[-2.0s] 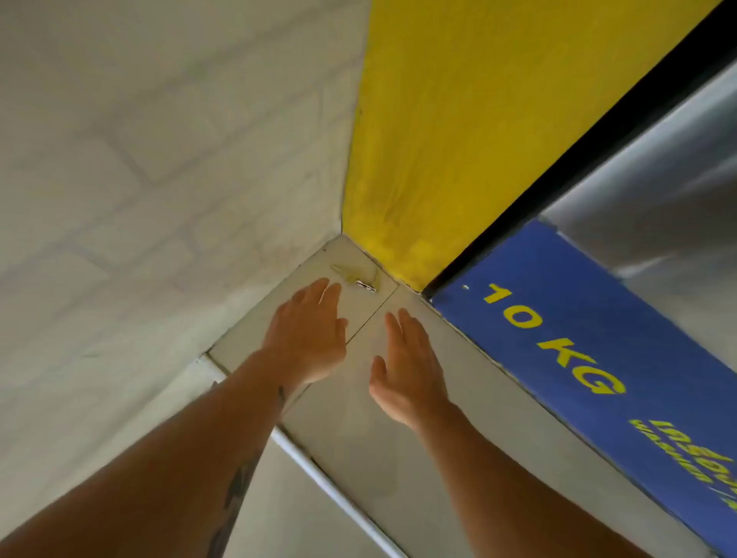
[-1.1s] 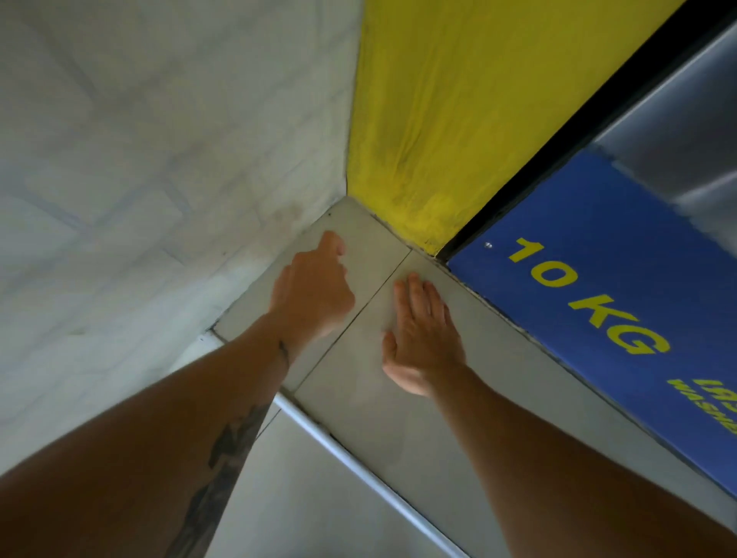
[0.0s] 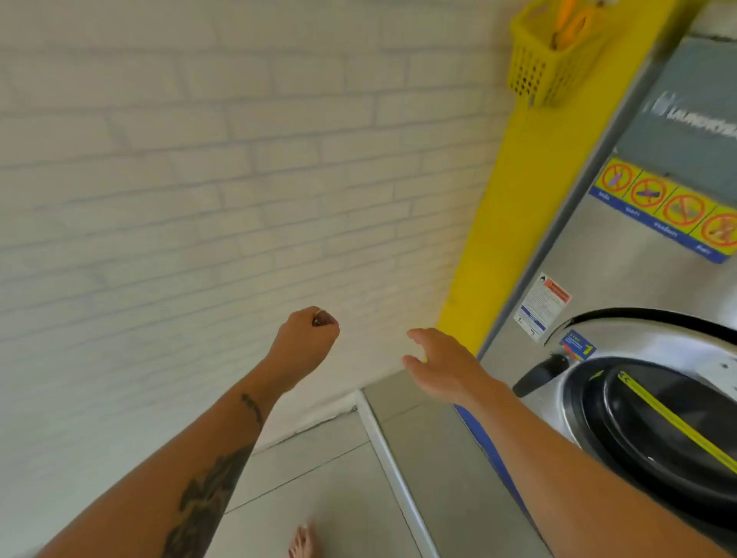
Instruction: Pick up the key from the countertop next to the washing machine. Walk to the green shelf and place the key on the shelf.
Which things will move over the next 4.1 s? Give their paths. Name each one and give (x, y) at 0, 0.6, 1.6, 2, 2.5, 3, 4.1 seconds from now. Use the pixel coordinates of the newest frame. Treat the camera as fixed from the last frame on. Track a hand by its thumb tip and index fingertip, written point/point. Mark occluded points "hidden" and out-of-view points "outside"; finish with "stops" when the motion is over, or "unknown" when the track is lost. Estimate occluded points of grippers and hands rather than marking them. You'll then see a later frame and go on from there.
small metal keys: (321, 319) outside hidden hidden hidden hidden hidden
left hand: (330, 327)/(330, 335) outside unknown
right hand: (406, 353)/(410, 326) outside unknown

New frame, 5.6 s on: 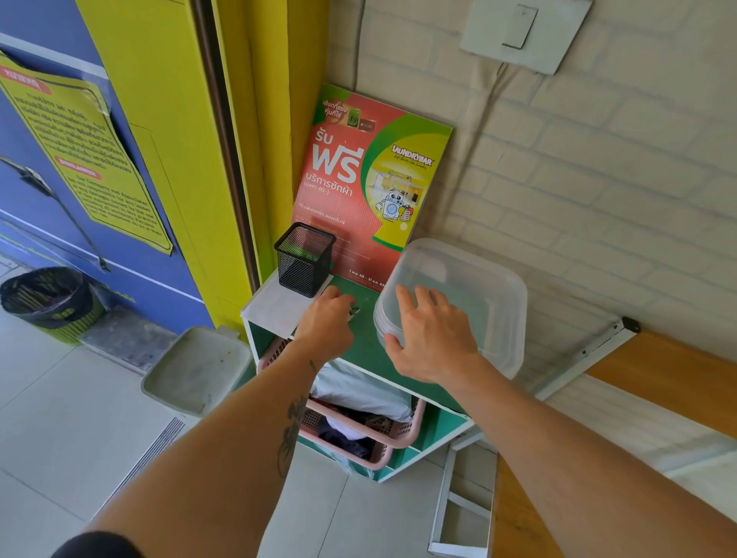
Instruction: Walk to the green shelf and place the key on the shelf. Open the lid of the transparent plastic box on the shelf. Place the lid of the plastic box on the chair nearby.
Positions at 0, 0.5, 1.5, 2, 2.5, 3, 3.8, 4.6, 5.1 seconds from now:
transparent plastic lid: (461, 301) (461, 301) (461, 301) (464, 296) (456, 297) (458, 302) (597, 382) (580, 507) (555, 516)
left hand: (341, 326)/(351, 300) (364, 320)/(368, 306) (368, 327)/(379, 306) (371, 326)/(378, 308) (371, 288)/(379, 274) (420, 285)/(411, 258) (586, 398)/(575, 351) (574, 518)/(568, 477) (544, 528)/(542, 493)
right hand: (389, 334)/(404, 289) (387, 336)/(404, 291) (393, 326)/(404, 278) (401, 311)/(411, 287) (408, 335)/(411, 300) (507, 327)/(524, 302) (687, 442)/(721, 408) (638, 554)/(646, 533) outside/(609, 545)

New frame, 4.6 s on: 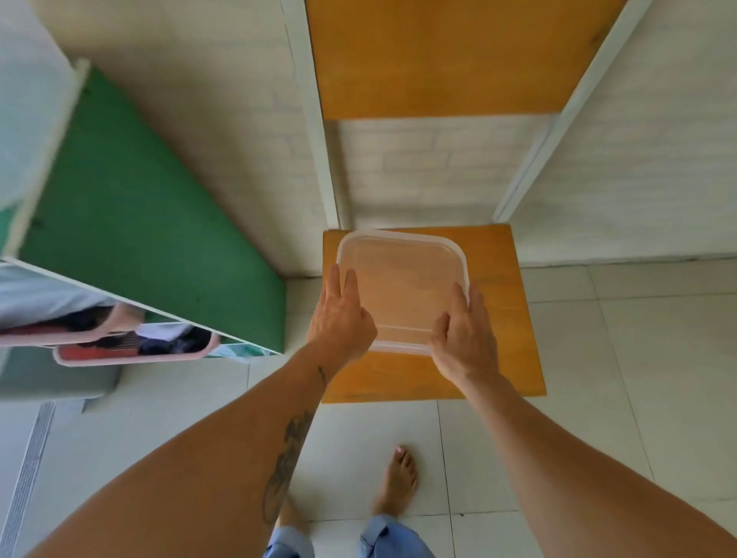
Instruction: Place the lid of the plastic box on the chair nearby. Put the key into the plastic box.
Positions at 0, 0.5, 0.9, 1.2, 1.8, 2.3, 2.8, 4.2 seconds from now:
transparent plastic lid: (402, 289) (400, 308) (389, 310) stops
left hand: (358, 307)/(351, 265) (360, 329)/(359, 295) (308, 285)/(331, 264) (156, 202)/(209, 180) outside outside outside outside
right hand: (443, 309)/(457, 282) (433, 331)/(442, 311) (410, 282)/(411, 255) (304, 169)/(318, 132) outside outside outside outside

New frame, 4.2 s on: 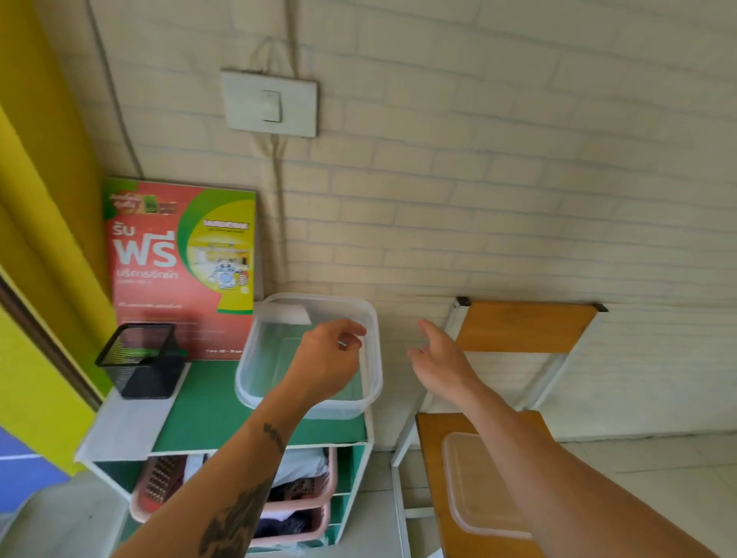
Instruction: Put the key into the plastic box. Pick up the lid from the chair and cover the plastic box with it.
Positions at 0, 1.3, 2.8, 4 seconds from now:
small metal keys: (343, 343) hidden (313, 374) (313, 374)
transparent plastic lid: (484, 486) (483, 484) (428, 298) (320, 343)
left hand: (350, 341)/(368, 335) (475, 491)/(458, 457) (402, 305)/(385, 271) (271, 348)/(263, 317)
right hand: (411, 347)/(421, 316) (528, 493)/(523, 465) (498, 294)/(492, 273) (356, 345)/(363, 317)

